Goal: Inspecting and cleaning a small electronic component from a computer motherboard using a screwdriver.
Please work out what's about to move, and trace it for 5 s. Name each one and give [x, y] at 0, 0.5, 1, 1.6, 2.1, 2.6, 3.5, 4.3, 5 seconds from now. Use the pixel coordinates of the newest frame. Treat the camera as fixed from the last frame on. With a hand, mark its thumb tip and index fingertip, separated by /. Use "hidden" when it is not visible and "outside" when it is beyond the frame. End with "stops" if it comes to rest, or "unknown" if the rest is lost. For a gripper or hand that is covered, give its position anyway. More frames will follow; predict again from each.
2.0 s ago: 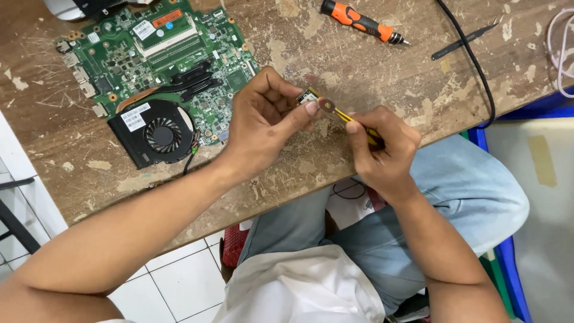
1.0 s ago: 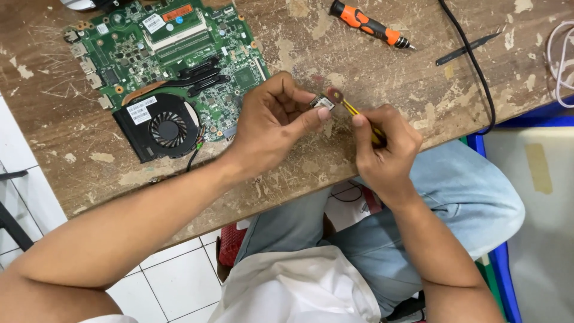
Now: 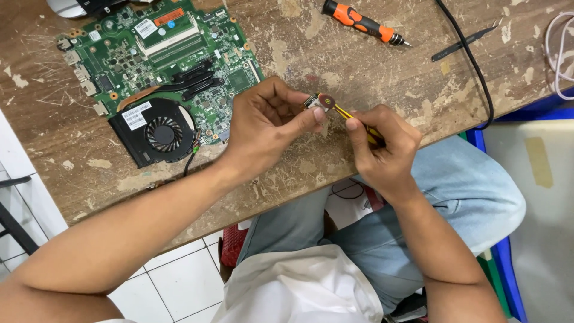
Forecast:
small circuit card with white label: [314, 102] [308, 99] [312, 101] [312, 104] [317, 105] [306, 100] [311, 96] [321, 105] [333, 121]
yellow-handled tool with round reddish tip: [352, 118] [358, 113] [352, 115] [345, 115] [351, 114] [347, 116] [354, 114] [357, 113] [367, 112]
left hand: [322, 114]/[309, 104] [319, 106]/[321, 92] [315, 103]/[317, 78] [317, 107]/[306, 66] [319, 108]/[299, 64] [312, 101]/[293, 69] [317, 102]/[304, 88] [322, 109]/[313, 99] [327, 127]/[318, 120]
right hand: [351, 120]/[355, 125] [359, 118]/[363, 118] [353, 118]/[358, 120] [344, 116]/[351, 127] [356, 119]/[359, 123] [348, 117]/[353, 125] [357, 118]/[361, 124] [361, 118]/[364, 125] [369, 119]/[369, 122]

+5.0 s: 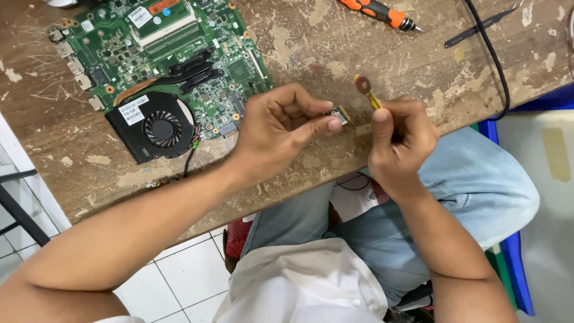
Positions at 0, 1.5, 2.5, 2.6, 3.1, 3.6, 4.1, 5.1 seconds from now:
small circuit card with white label: [340, 115] [316, 86] [316, 90] [318, 92] [324, 94] [326, 103] [326, 103] [321, 95]
yellow-handled tool with round reddish tip: [377, 105] [360, 105] [356, 105] [356, 105] [370, 95] [356, 110] stops
left hand: [334, 121]/[324, 114] [317, 95]/[310, 82] [320, 97]/[312, 86] [322, 100]/[314, 91] [326, 99]/[318, 84] [330, 108]/[322, 102] [329, 107]/[320, 99] [322, 100]/[315, 93]
right hand: [378, 113]/[378, 116] [362, 107]/[365, 116] [356, 107]/[360, 118] [355, 108]/[359, 117] [374, 104]/[375, 110] [358, 111]/[363, 116] stops

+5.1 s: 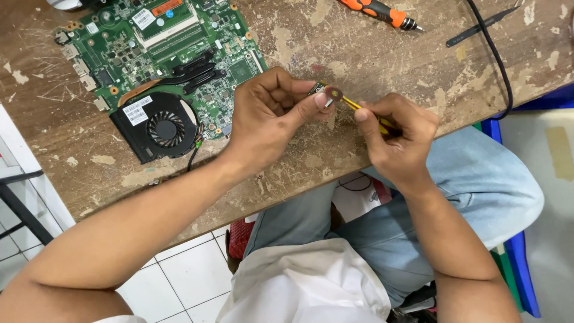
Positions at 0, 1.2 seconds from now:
small circuit card with white label: [322, 94] [335, 117]
yellow-handled tool with round reddish tip: [359, 108] [362, 95]
left hand: [323, 100]/[316, 92] [336, 122]/[331, 110]
right hand: [362, 108]/[366, 115] [361, 96]/[365, 100]

